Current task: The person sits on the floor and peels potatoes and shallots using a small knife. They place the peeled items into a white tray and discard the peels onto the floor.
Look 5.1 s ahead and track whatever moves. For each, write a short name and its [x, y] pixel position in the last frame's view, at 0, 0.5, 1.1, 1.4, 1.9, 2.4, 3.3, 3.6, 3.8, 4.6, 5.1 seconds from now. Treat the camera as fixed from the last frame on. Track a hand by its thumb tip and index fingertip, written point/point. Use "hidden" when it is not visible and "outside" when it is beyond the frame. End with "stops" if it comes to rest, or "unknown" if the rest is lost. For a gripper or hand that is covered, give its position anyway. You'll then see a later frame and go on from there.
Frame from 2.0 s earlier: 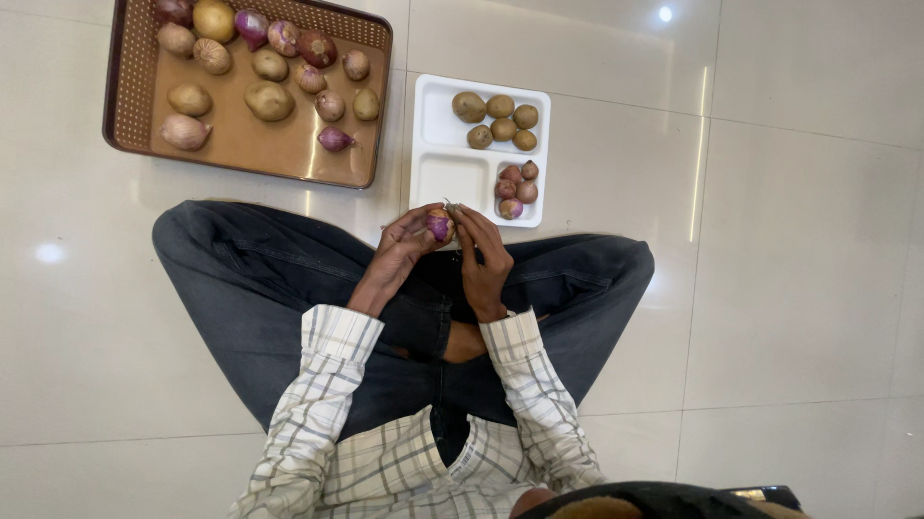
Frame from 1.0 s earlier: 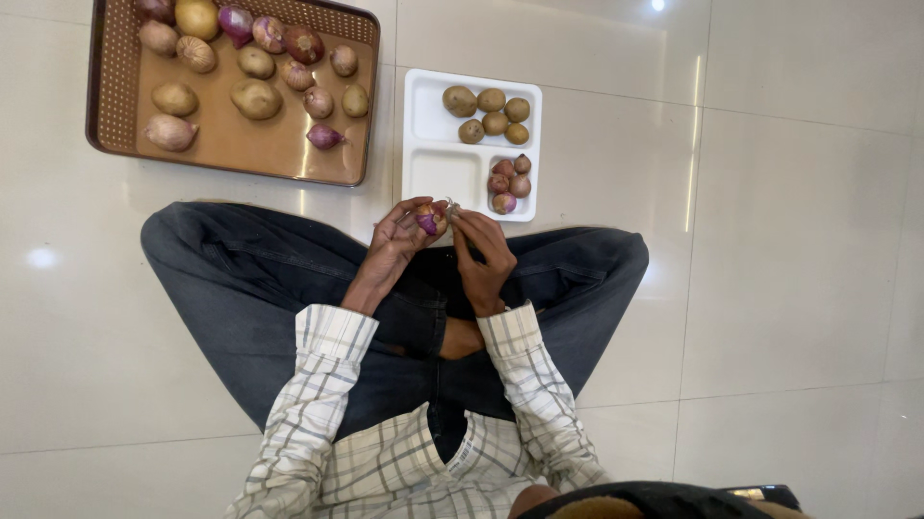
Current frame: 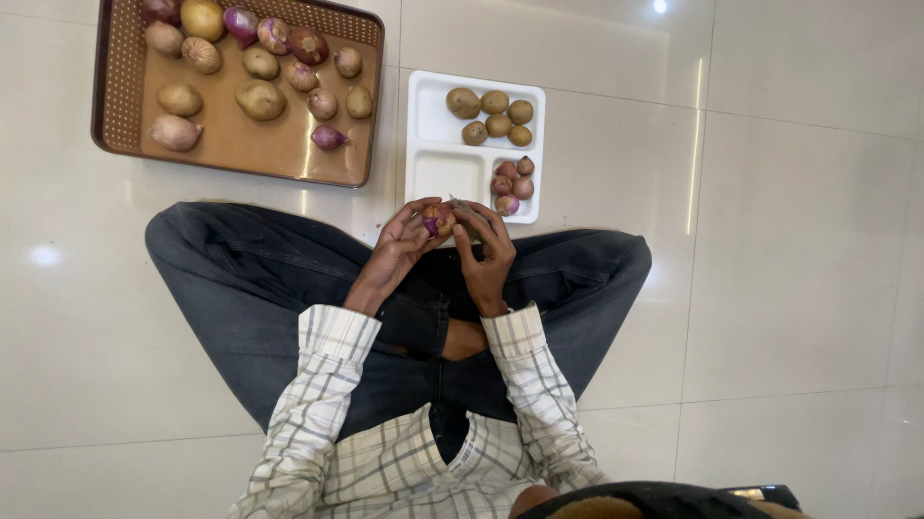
small gray cloth: [459, 211] [465, 221] [464, 223] [443, 207] [438, 217] [441, 220] [445, 221] [462, 217] [447, 218] [460, 232] [458, 240]
left hand: [431, 229]/[440, 199] [428, 222]/[443, 197] [432, 223]/[444, 199] [429, 222]/[432, 196] [433, 234]/[418, 210] [433, 235]/[423, 212] [432, 231]/[430, 205] [437, 234]/[438, 201] [441, 238]/[442, 204] [443, 245]/[438, 215] [444, 242]/[441, 208]
right hand: [457, 227]/[458, 209] [451, 227]/[460, 206] [451, 228]/[459, 207] [450, 226]/[452, 208] [442, 240]/[440, 226] [441, 242]/[442, 227] [449, 235]/[448, 221] [467, 223]/[469, 211] [450, 232]/[455, 221] [459, 224]/[462, 211] [455, 224]/[454, 210]

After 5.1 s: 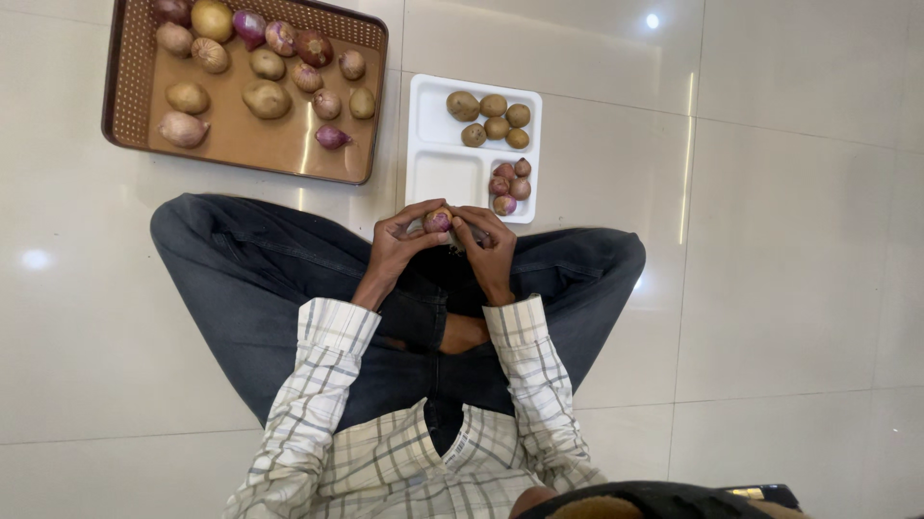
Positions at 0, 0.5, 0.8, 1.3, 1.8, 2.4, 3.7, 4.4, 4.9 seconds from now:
small purple shallot: [437, 221] [439, 220] [439, 221] [441, 222] [417, 205] [442, 217] [439, 222] [447, 226] [441, 217]
small gray cloth: [458, 238] [458, 243] [458, 243] [466, 238] [449, 228] [462, 215] [453, 217] [458, 213] [457, 240]
left hand: [443, 240]/[441, 206] [445, 235]/[445, 204] [444, 237]/[445, 207] [445, 236]/[447, 206] [421, 219]/[418, 189] [438, 232]/[443, 202] [440, 236]/[436, 206] [441, 238]/[441, 208] [438, 232]/[436, 202]

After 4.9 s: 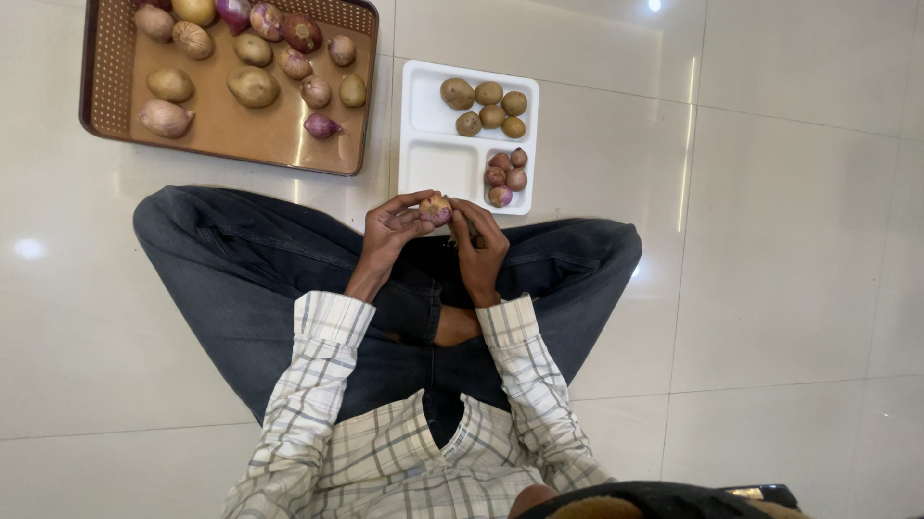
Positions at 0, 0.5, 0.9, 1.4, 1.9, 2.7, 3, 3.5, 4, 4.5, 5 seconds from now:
small purple shallot: [436, 211] [434, 210] [433, 210] [433, 210] [433, 211] [404, 188] [437, 210] [429, 212] [441, 209] [427, 207] [421, 201]
small gray cloth: [453, 234] [452, 238] [451, 239] [450, 239] [451, 238] [435, 223] [472, 212] [440, 207] [455, 203] [440, 210] [436, 222]
left hand: [433, 226]/[432, 195] [432, 226]/[432, 196] [431, 224]/[429, 194] [431, 226]/[431, 196] [431, 224]/[430, 194] [396, 199]/[396, 174] [427, 218]/[431, 193] [435, 231]/[420, 206] [432, 217]/[430, 205] [428, 217]/[429, 197] [417, 205]/[420, 174]
right hand: [454, 212]/[455, 198] [451, 216]/[453, 200] [452, 216]/[452, 200] [451, 215]/[452, 201] [453, 215]/[452, 200] [432, 229]/[434, 211] [467, 212]/[476, 192] [446, 222]/[446, 204] [461, 211]/[461, 194] [442, 222]/[444, 207] [436, 226]/[437, 213]

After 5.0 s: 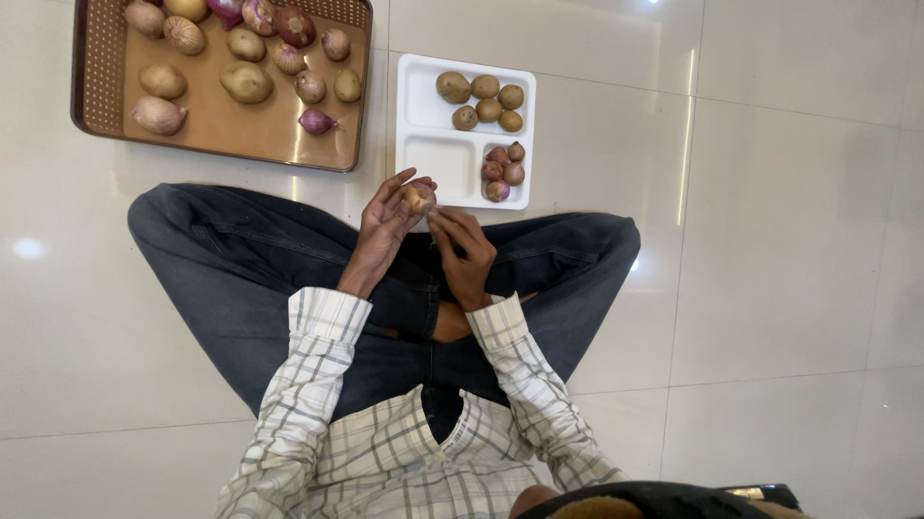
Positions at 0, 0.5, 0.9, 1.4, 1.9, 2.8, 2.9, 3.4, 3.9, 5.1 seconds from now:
small purple shallot: [419, 198] [423, 205] [421, 202] [419, 201] [429, 207] [431, 209] [430, 210] [426, 203] [428, 207] [407, 224]
small gray cloth: [435, 219] [445, 209] [455, 204] [431, 223] [444, 200] [444, 208] [447, 204] [433, 217] [454, 204] [446, 214]
left hand: [415, 202]/[418, 171] [415, 207]/[422, 175] [415, 206]/[419, 174] [409, 204]/[413, 173] [424, 214]/[430, 182] [427, 220]/[426, 188] [430, 224]/[429, 187] [428, 223]/[422, 190] [429, 222]/[426, 189] [441, 222]/[435, 220]
right hand: [434, 223]/[435, 209] [446, 215]/[449, 201] [458, 212]/[461, 198] [432, 234]/[431, 224] [444, 222]/[448, 204] [446, 220]/[449, 206] [450, 219]/[452, 203] [434, 230]/[435, 218] [458, 213]/[464, 197] [458, 216]/[456, 206]

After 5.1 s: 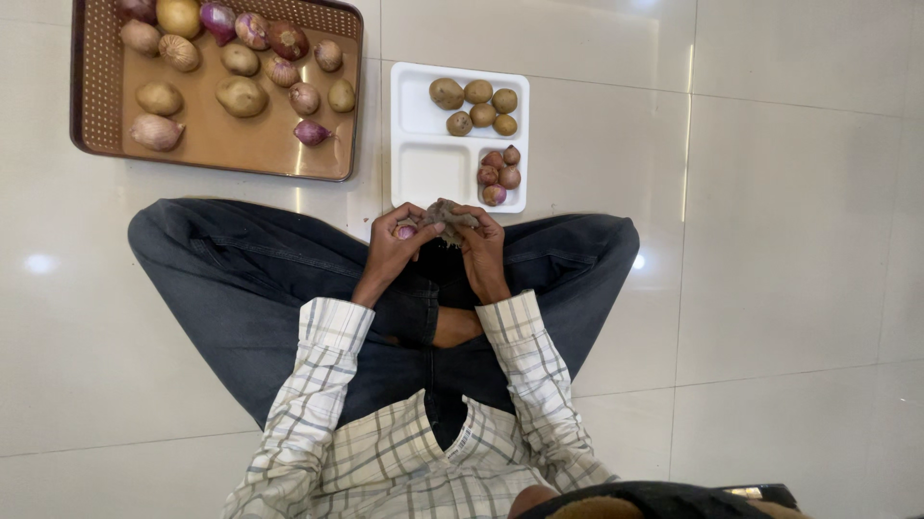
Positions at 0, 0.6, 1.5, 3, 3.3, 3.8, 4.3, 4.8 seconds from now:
small purple shallot: [406, 231] [415, 228] [434, 216] hidden hidden [432, 204] stops
small gray cloth: [445, 219] [457, 228] [456, 211] [417, 218] [420, 218] [445, 202] [452, 224] [447, 226]
left hand: [440, 227]/[434, 225] [444, 221]/[442, 225] [438, 231]/[442, 191] [430, 224]/[437, 199] [428, 219]/[436, 197] [425, 216]/[434, 193] [422, 215]/[427, 184] [426, 218]/[428, 188]
right hand: [457, 221]/[454, 210] [477, 236]/[458, 212] [454, 215]/[456, 198] [436, 224]/[427, 211] [435, 226]/[428, 211] [450, 213]/[452, 195] [442, 221]/[448, 204] [438, 227]/[441, 214]

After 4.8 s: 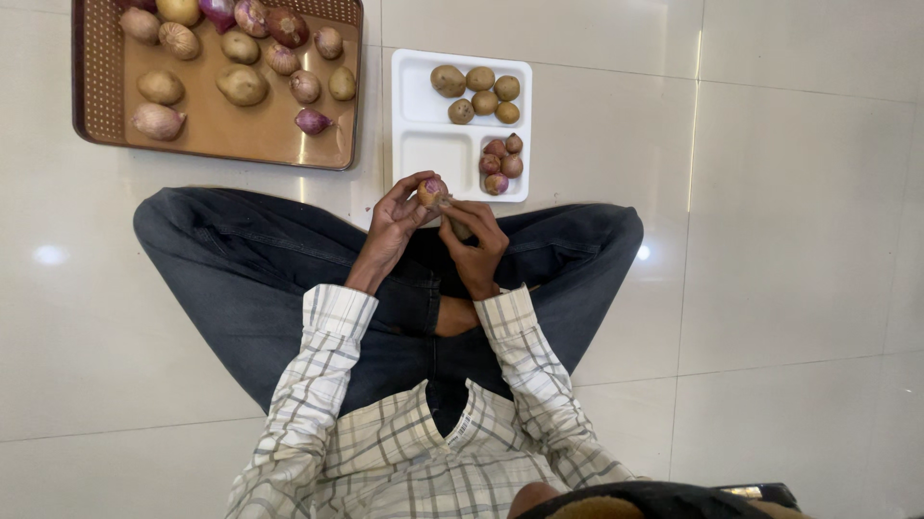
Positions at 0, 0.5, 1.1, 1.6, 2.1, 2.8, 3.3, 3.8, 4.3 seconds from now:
small purple shallot: [432, 193] [442, 201] [446, 199] [442, 210] [444, 207] [444, 210] [433, 202] [434, 205] [429, 211]
small gray cloth: [452, 215] [462, 212] [429, 211] [456, 200] [453, 195] [457, 200] [414, 215] stops
left hand: [431, 207]/[433, 176] [440, 215]/[445, 182] [440, 218]/[448, 187] [440, 223]/[446, 192] [439, 220]/[445, 191] [443, 226]/[445, 190] [443, 222]/[437, 186] [443, 223]/[437, 184] [442, 224]/[441, 193]

